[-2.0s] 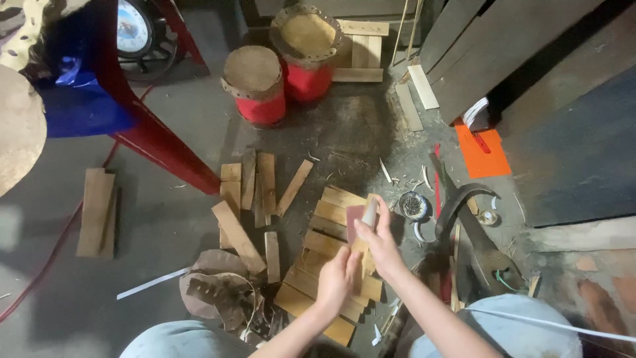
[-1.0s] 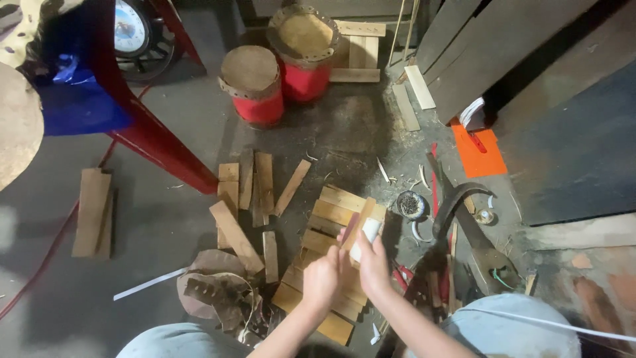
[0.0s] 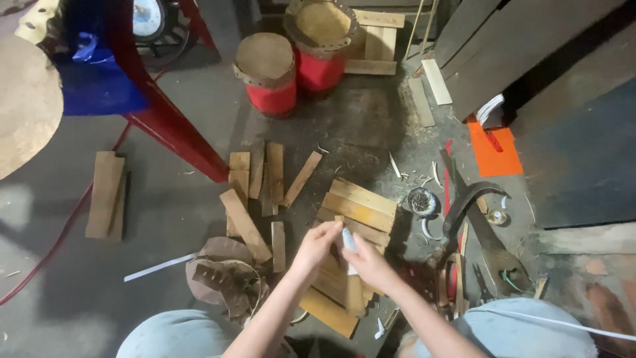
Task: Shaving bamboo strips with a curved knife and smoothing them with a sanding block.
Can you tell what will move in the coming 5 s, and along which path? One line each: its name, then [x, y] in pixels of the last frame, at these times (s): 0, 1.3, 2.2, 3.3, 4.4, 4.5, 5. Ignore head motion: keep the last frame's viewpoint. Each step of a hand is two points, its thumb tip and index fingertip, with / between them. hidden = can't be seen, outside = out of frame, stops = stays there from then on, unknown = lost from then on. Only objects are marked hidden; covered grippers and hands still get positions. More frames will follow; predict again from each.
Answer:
sanding block with maroon sandpaper: [350, 249] [414, 256] stops
curved knife: [445, 242] [445, 242] [448, 166] [447, 202] [332, 254] [334, 255] [329, 252]
flat brown bamboo strip: [351, 271] [265, 218] [263, 215] [272, 207] stops
thin pale bamboo strip: hidden hidden hidden [278, 148] [311, 228] stops
left hand: [339, 223]/[343, 225] [284, 244]/[274, 224] [281, 231]/[279, 229] [255, 163]/[251, 164] [309, 224]/[308, 225] stops
right hand: [343, 252]/[344, 242] [427, 246]/[427, 251] [442, 210]/[440, 214] [454, 244]/[429, 230] [349, 287]/[345, 282] stops

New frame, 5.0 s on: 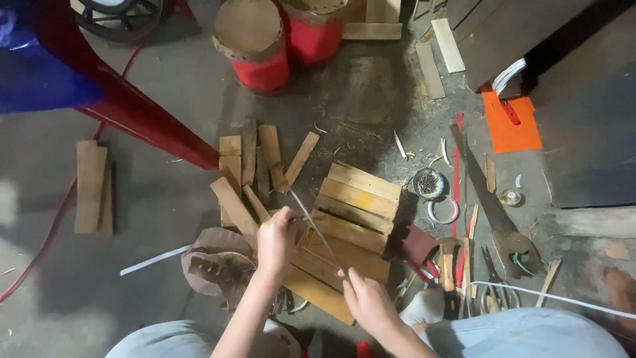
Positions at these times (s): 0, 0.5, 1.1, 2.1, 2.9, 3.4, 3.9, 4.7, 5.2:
right hand: [346, 284]/[342, 276] [346, 284]/[344, 275] [345, 278]/[346, 269] [341, 279]/[339, 271] [342, 271]/[342, 270] [342, 275]/[344, 272] [343, 274]/[344, 265] [344, 272]/[348, 259] [347, 274]/[341, 269]

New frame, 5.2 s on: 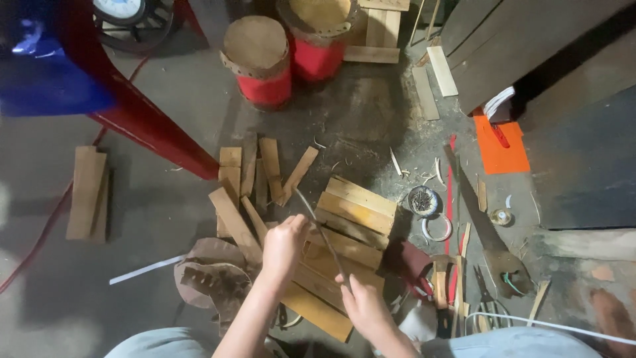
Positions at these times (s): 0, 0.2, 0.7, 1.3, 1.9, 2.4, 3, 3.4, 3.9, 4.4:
left hand: [307, 226]/[303, 231] [300, 226]/[303, 225] [296, 229]/[301, 229] [297, 229]/[299, 231] [299, 226]/[302, 228] [294, 229]/[300, 228] [294, 228]/[303, 216] [298, 228]/[298, 229] [290, 229]/[297, 226] [294, 226]/[299, 223]
right hand: [344, 289]/[338, 283] [341, 285]/[346, 273] [339, 283]/[337, 288] [342, 287]/[336, 281] [343, 284]/[337, 281] [344, 284]/[336, 281] [335, 290]/[344, 298] [345, 297]/[347, 278] [343, 295]/[344, 291] [338, 296]/[339, 297]

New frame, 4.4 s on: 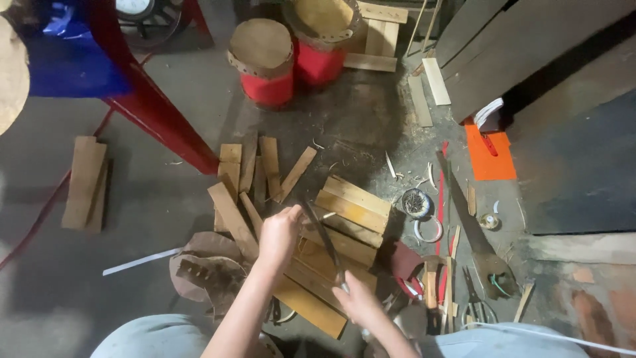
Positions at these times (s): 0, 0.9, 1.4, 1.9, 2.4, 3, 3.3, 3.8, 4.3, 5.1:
curved knife: [331, 251] [328, 255] [325, 250] [332, 253] [329, 255] [328, 254] [332, 254] [331, 258] [339, 245] [350, 242]
thin pale bamboo strip: [304, 221] [304, 220] [301, 219] [302, 220] [301, 220] [300, 219] [299, 218] [299, 218] [290, 194] [314, 209]
left hand: [294, 221]/[299, 218] [294, 216]/[296, 218] [283, 223]/[292, 216] [295, 222]/[295, 218] [289, 223]/[293, 218] [287, 217]/[292, 217] [291, 216]/[292, 216] [290, 221]/[293, 214] [290, 201]/[292, 199] [307, 210]/[303, 221]
right hand: [334, 290]/[336, 291] [336, 291]/[333, 282] [336, 291]/[336, 287] [334, 293]/[337, 292] [340, 294]/[343, 274] [338, 292]/[336, 290] [333, 293]/[334, 293] [341, 296]/[346, 276] [339, 292]/[337, 288] [356, 288]/[366, 270]

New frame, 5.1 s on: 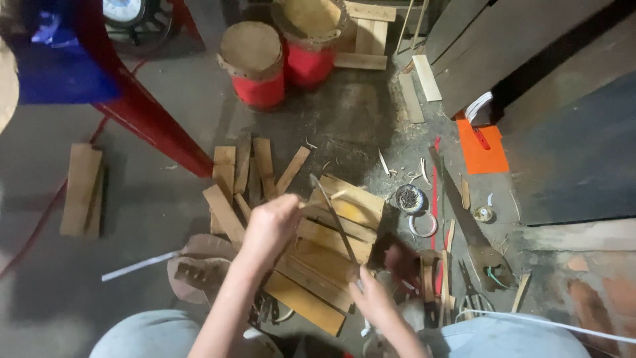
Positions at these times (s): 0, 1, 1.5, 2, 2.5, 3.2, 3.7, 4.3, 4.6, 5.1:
curved knife: [344, 239] [356, 237] [347, 249] [340, 250] [359, 244] [386, 236] [356, 244] [353, 245] [361, 241] [349, 249]
thin pale bamboo strip: [304, 206] [312, 236] [324, 233] [317, 238] [327, 269] [315, 251] [320, 244] [319, 251] [312, 250] [314, 253]
left hand: [297, 207]/[293, 218] [319, 225]/[328, 213] [321, 228]/[334, 228] [311, 254]/[319, 256] [316, 272]/[321, 288] [308, 252]/[304, 277] [311, 249]/[314, 268] [309, 253]/[314, 269] [311, 244]/[321, 249] [314, 244]/[309, 246]
right hand: [351, 284]/[360, 266] [372, 296]/[377, 273] [353, 290]/[360, 273] [348, 287]/[352, 283] [366, 275]/[372, 280] [378, 277]/[379, 269] [365, 289]/[360, 281] [359, 286]/[355, 282] [368, 296]/[361, 298] [360, 300]/[365, 294]

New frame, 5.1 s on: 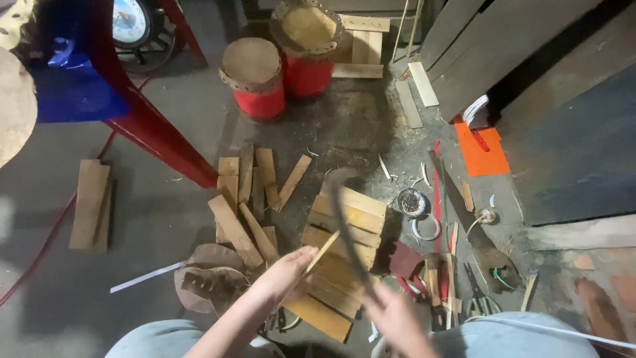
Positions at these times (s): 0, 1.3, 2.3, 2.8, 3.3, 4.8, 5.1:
curved knife: [352, 254] [382, 243] [373, 227] [334, 255] [334, 255] [343, 243] [443, 201]
thin pale bamboo strip: [317, 258] [328, 230] [338, 243] [346, 231] [346, 233] [329, 255] [322, 253]
left hand: [317, 248]/[312, 251] [326, 252]/[334, 248] [326, 249]/[332, 256] [329, 244]/[326, 253] [324, 243]/[332, 248] [309, 263]/[323, 260] [297, 266]/[313, 262]
right hand: [364, 304]/[369, 298] [384, 296]/[375, 292] [377, 274]/[383, 261] [350, 299]/[356, 296] [354, 300]/[366, 291] [362, 298]/[364, 297] [427, 245]/[424, 247]

